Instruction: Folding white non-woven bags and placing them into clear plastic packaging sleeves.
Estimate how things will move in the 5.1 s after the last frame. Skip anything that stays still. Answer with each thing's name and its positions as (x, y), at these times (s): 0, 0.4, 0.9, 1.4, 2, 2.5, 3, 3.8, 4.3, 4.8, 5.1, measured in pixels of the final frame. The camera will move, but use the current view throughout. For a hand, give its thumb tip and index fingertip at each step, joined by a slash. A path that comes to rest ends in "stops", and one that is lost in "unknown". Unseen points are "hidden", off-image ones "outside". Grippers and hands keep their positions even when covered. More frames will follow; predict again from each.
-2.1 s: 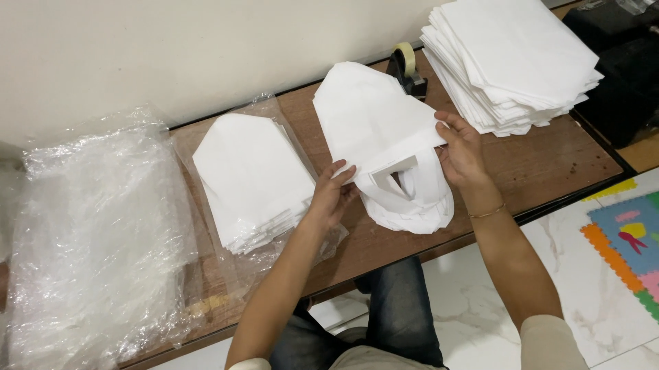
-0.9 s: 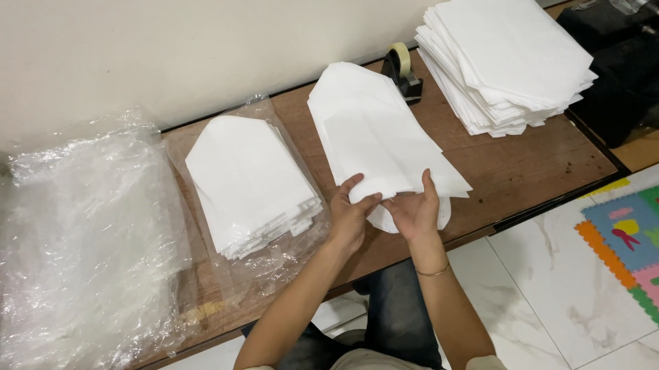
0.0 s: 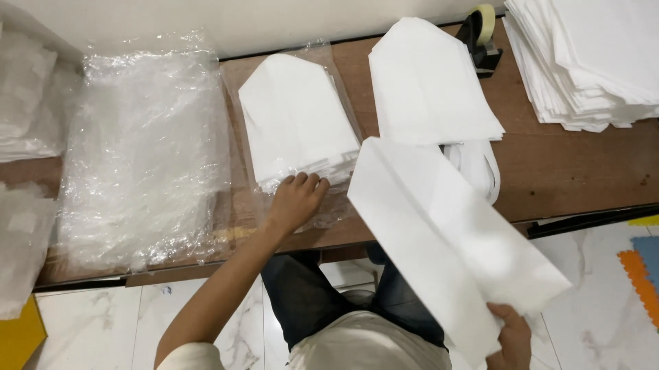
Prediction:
white non-woven bag bunch: (453, 247) (407, 255) (346, 267) (326, 197) (291, 121) (286, 108) (293, 118) stops
clear plastic sleeve holding bags: (297, 134) (301, 135) (299, 135) (294, 135) (281, 122) (278, 117) (285, 122) (286, 125) (289, 126) stops
left hand: (315, 187)/(321, 183) (331, 150)/(325, 159) (357, 173)/(343, 178) (324, 186)/(327, 186) (312, 173)/(313, 173) (300, 174)/(306, 182) (312, 186)/(312, 190) (312, 186)/(313, 187) (312, 192)/(314, 190) (310, 195)/(311, 196) (303, 196)/(309, 194)

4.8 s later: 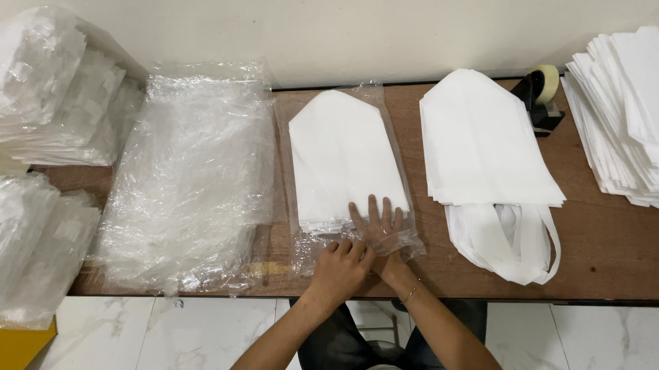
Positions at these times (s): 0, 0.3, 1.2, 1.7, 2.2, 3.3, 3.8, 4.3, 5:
white non-woven bag bunch: (484, 142) (484, 142) (484, 142) (484, 142) (484, 142) (477, 142) (533, 101) (517, 140) (482, 153)
left hand: (365, 254)/(364, 254) (357, 254)/(363, 253) (366, 253)/(363, 260) (323, 258)/(326, 251) (470, 213)/(457, 187) (479, 193)/(457, 174) (548, 195)/(506, 150) (497, 188)/(453, 171) (496, 197)/(479, 174)
right hand: (347, 225)/(347, 203) (351, 253)/(353, 225) (335, 241)/(342, 237) (416, 237)/(416, 228) (540, 178)/(559, 171) (533, 184)/(566, 167) (614, 149)/(652, 108) (627, 167)/outside (586, 251)/(599, 249)

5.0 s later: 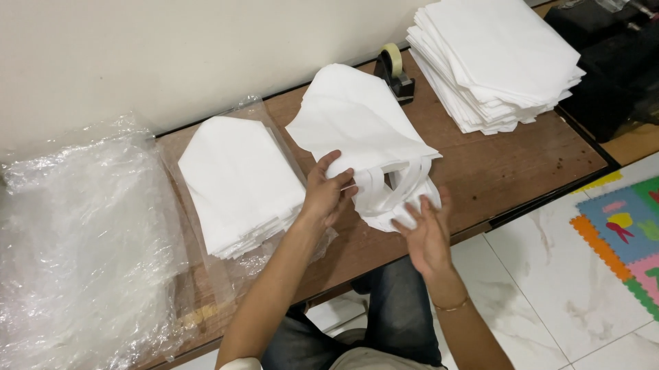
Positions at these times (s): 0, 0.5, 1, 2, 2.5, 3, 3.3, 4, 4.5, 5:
white non-woven bag bunch: (355, 134) (395, 166) (386, 173) (431, 219) (400, 308) (356, 322) (316, 298) (301, 290) (306, 274) (255, 202)
left hand: (351, 172)/(339, 156) (384, 200)/(371, 190) (381, 204)/(365, 198) (266, 252)/(277, 244) (271, 212)/(263, 223) (291, 227)/(280, 238) (290, 228)/(278, 244) (305, 206)/(297, 215) (281, 233)/(295, 218) (260, 258)/(261, 255)
right hand: (430, 191)/(447, 185) (427, 165)/(412, 164) (454, 197)/(441, 197) (459, 268)/(453, 264) outside/(452, 363) outside/(391, 358) (347, 362)/(346, 334) (333, 351)/(329, 330) (332, 331)/(328, 308) (268, 257)/(266, 254)

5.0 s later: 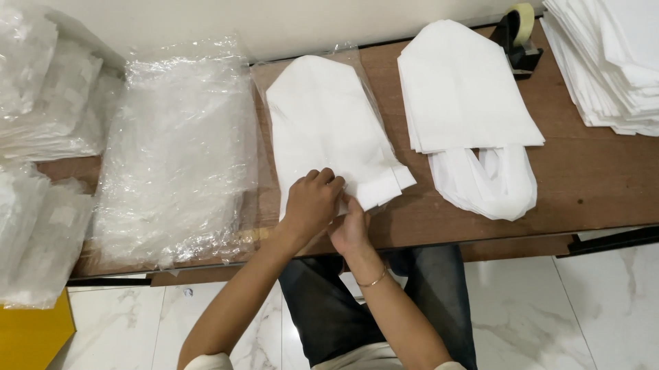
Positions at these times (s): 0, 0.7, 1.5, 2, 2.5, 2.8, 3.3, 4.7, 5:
white non-woven bag bunch: (335, 144) (320, 112) (318, 110) (326, 108) stops
white non-woven bag bunch: (463, 90) (463, 90) (463, 90) (463, 90) (463, 90) (464, 89) (476, 94) (499, 167) (511, 191)
left hand: (336, 191)/(337, 189) (331, 178)/(333, 173) (337, 184)/(342, 178) (342, 201)/(343, 202) (408, 194)/(405, 166) (464, 119)/(438, 111) (475, 122)/(439, 115) (462, 205)/(454, 175) (352, 183)/(371, 170)
right hand: (341, 196)/(339, 193) (317, 127)/(311, 154) (330, 148)/(318, 153) (325, 191)/(326, 181) (414, 191)/(407, 182) (513, 116)/(543, 111) (561, 88)/(573, 85) (523, 194)/(522, 188) (539, 246)/(536, 232)

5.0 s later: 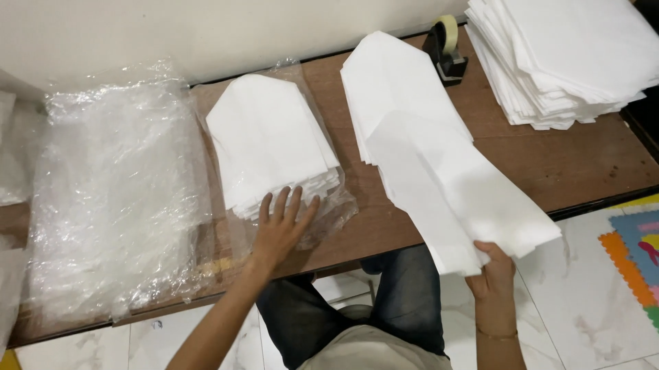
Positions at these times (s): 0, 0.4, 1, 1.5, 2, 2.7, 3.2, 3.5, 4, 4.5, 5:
white non-woven bag bunch: (453, 190) (405, 283) (336, 278) (319, 233) (316, 229) (278, 145) (268, 137) stops
left hand: (301, 209)/(316, 197) (297, 157)/(288, 171) (307, 177)/(316, 167) (311, 194)/(307, 189) (269, 214)/(267, 220) (281, 208)/(282, 201) (284, 210)/(283, 200) (277, 218)/(279, 212) (285, 214)/(286, 212) (292, 200)/(297, 190) (353, 214)/(349, 184)
right hand: (475, 246)/(473, 232) (448, 357)/(454, 352) (368, 338)/(369, 313) (346, 280)/(346, 262) (341, 274)/(345, 255) (288, 185)/(280, 186) (276, 145)/(268, 160) (295, 172)/(293, 184) (284, 202)/(283, 195) (285, 229)/(292, 215) (340, 229)/(339, 230)

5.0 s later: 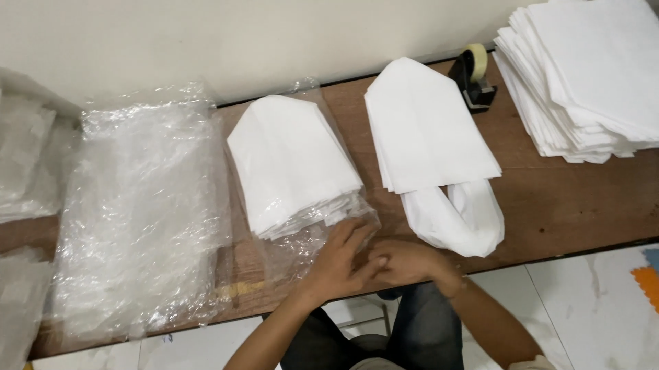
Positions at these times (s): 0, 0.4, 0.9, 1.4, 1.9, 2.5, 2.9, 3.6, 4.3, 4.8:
white non-woven bag bunch: (427, 128) (423, 128) (429, 132) (456, 147) (445, 155) (463, 208) (467, 206) (442, 321) (362, 293) (341, 251)
left hand: (381, 259)/(378, 227) (432, 177)/(409, 162) (424, 178)/(406, 168) (442, 189)/(420, 166) (449, 199)/(432, 180) (465, 240)/(443, 232) (472, 262)/(449, 230) (307, 225)/(315, 228) (328, 212)/(339, 217) (357, 221)/(346, 218)
right hand: (364, 269)/(363, 269) (476, 161)/(493, 154) (495, 153)/(497, 151) (544, 132)/(554, 119) (547, 225)/(519, 218) (495, 234)/(490, 228) (500, 247)/(491, 237) outside outside/(397, 347) (370, 313)/(369, 289)

